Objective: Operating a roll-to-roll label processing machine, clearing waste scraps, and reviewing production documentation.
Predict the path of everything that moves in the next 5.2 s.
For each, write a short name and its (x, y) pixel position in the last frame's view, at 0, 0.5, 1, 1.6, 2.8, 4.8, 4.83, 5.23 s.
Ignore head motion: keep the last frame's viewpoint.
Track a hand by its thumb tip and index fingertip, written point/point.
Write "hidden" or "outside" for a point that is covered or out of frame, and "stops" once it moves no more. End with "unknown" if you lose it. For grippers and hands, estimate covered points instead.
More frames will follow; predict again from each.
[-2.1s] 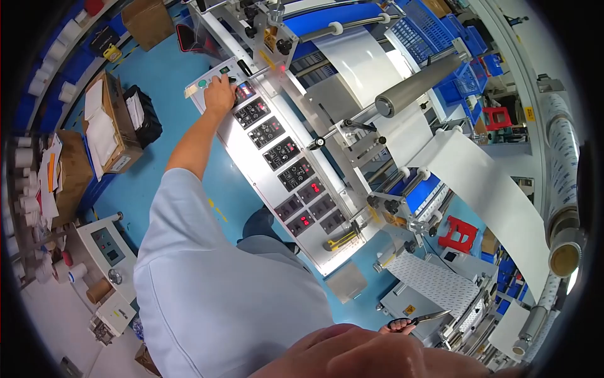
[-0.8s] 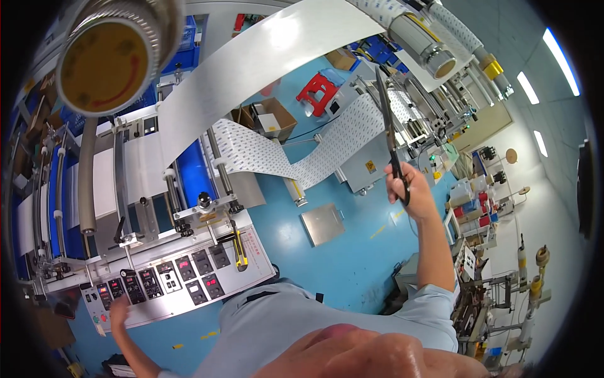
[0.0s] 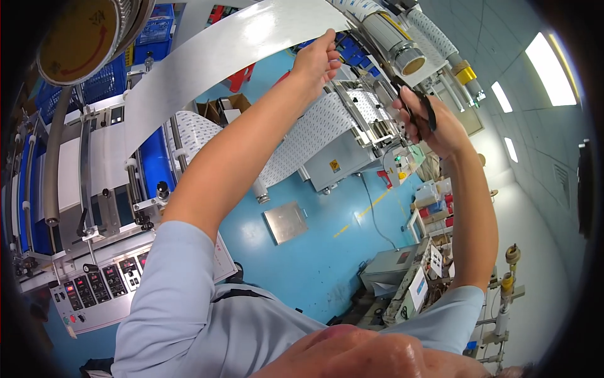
black-handled scissors: (408, 97) (414, 89) (388, 61) (380, 45) (331, 3) (217, 266) stops
glossy white liner sheet: (231, 47) (236, 46) (234, 48) (238, 47) (234, 54) (217, 101) (213, 102) (224, 95)
left hand: (332, 31)/(336, 48) (334, 25)/(342, 37) (332, 30)/(339, 36) (336, 29)/(342, 34) (328, 26)/(334, 33) (310, 74)/(312, 82) (311, 75)/(313, 83) (324, 99)/(324, 108)
right hand: (404, 87)/(401, 110) (415, 85)/(415, 111) (381, 54)/(391, 82) (372, 39)/(384, 66) outside/(332, 9) (263, 208)/(261, 208) (278, 190)/(274, 193) (318, 66)/(319, 76)

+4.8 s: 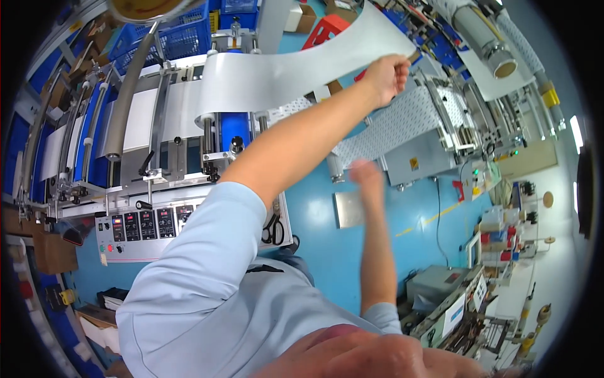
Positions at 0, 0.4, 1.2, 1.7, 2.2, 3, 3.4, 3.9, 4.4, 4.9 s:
glossy white liner sheet: (307, 70) (317, 68) (307, 58) (314, 45) (311, 44) (312, 50) (313, 52) (299, 48) (280, 47) (289, 43)
left hand: (408, 59)/(409, 67) (418, 87)/(418, 96) (244, 241)/(252, 239) (111, 252)/(110, 253) (108, 241)/(107, 241) (114, 227)/(112, 227) stops
right hand: (358, 167)/(353, 169) (415, 52)/(416, 63) (419, 57)/(413, 57) (435, 42)/(425, 48) (432, 36)/(426, 44) (432, 33)/(429, 37) (428, 29)/(428, 34) (410, 17)/(410, 25) (384, 4)/(386, 13) (381, 10)/(380, 14)

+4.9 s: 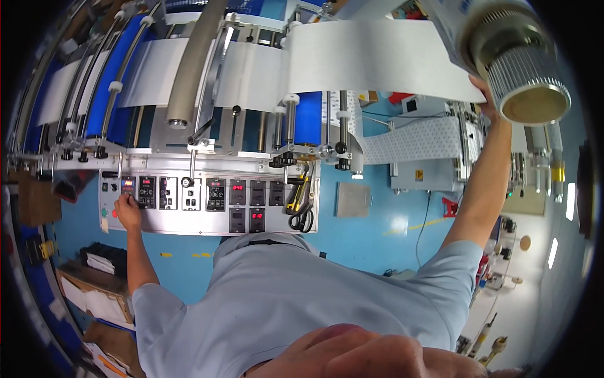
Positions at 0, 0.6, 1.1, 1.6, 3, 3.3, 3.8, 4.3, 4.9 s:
glossy white liner sheet: (382, 57) (374, 57) (377, 62) (368, 57) (305, 56) (297, 58) (284, 63) (275, 67) (225, 80)
right hand: (474, 75)/(469, 74) (455, 66)/(452, 65) (437, 63)/(437, 63) (423, 57)/(428, 65) (343, 54)/(355, 62) (326, 55)/(339, 64) (303, 57)/(315, 66) (284, 65)/(298, 69) (314, 69)/(329, 78)

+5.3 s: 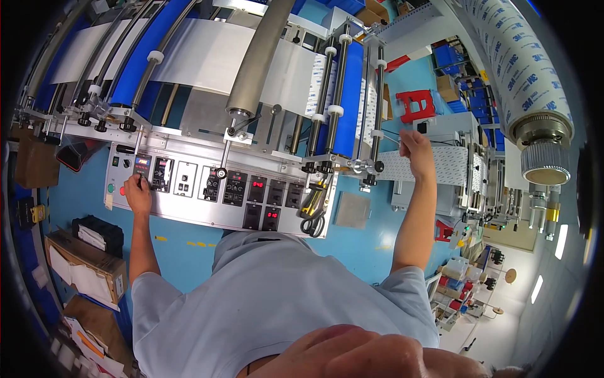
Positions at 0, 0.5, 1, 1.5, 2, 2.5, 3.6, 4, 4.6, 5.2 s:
thin metal tweezers: (390, 135) (404, 180) (396, 197) (383, 227) (382, 229) (381, 227) hidden hidden hidden hidden
left hand: (143, 179)/(138, 176) (144, 179)/(139, 177) (140, 181)/(135, 181) (126, 187)/(122, 189) (116, 183)/(109, 179) (116, 195)/(109, 194) (142, 187)/(138, 180) (329, 359)/(332, 351) (455, 344)/(460, 344) (483, 288)/(483, 285)
right hand: (402, 131)/(403, 144) (413, 160)/(410, 170) (405, 181)/(401, 189) (395, 206)/(390, 212) (393, 212)/(388, 218) (388, 215)/(384, 221) (381, 237)/(380, 243) (390, 261)/(388, 265) (390, 312)/(388, 314) (418, 301)/(418, 301)

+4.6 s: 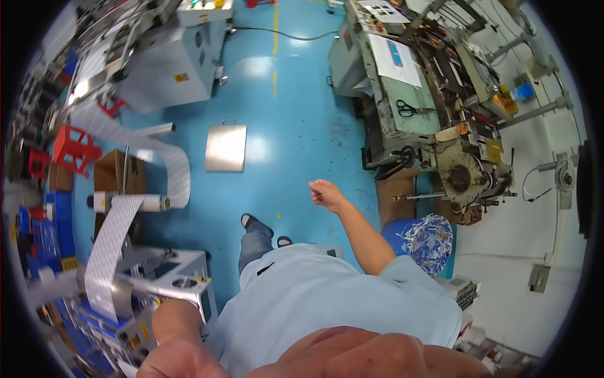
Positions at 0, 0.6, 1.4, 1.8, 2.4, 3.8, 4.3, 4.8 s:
right hand: (310, 183)/(314, 188) (325, 61)/(326, 63) outside outside outside outside outside outside

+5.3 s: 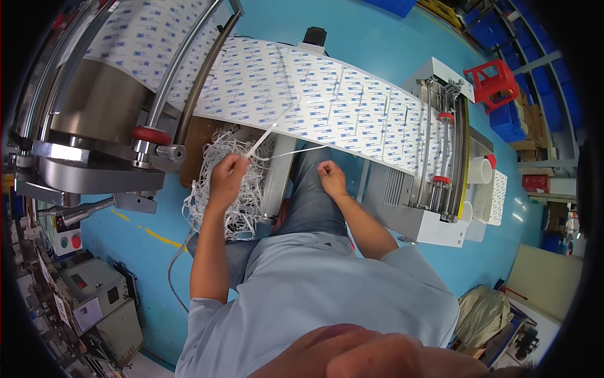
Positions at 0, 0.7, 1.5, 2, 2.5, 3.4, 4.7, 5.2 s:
thin metal tweezers: hidden (322, 168) (306, 167) (318, 167) (319, 167) (322, 167) (320, 168) (316, 170)
long white waste strip: (266, 135) (237, 146) (239, 157) (223, 158) (234, 156) (265, 133) (218, 142) (222, 148)
left hand: (244, 161)/(244, 167) (194, 191)/(198, 194) (204, 203)/(204, 204) (186, 212)/(189, 215) (171, 217)/(176, 219) (259, 151)/(265, 158) (186, 201)/(187, 201) (191, 209)/(192, 208)

